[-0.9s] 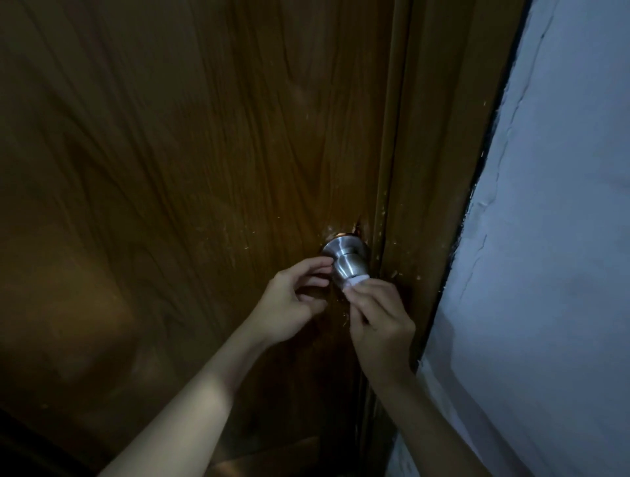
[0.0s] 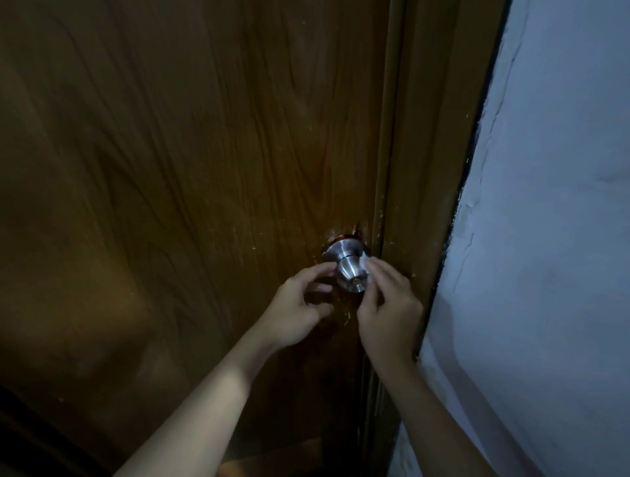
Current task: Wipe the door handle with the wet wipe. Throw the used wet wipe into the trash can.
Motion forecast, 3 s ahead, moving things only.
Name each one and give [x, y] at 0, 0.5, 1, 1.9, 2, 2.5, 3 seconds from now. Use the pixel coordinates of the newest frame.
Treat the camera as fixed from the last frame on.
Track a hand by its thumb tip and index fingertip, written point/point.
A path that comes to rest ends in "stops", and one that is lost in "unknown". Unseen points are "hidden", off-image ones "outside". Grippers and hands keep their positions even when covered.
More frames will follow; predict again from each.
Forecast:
white wet wipe: [364, 263] [352, 291] [340, 297] [266, 374] [247, 417] outside hidden
left hand: [330, 307]/[337, 261] [331, 311]/[335, 257] [341, 293]/[351, 298] [266, 350]/[273, 343] [246, 391]/[253, 381] outside unknown
right hand: [372, 274]/[370, 254] [355, 290]/[352, 282] [348, 300]/[343, 290] [281, 400]/[264, 384] [253, 447]/[255, 424] unknown

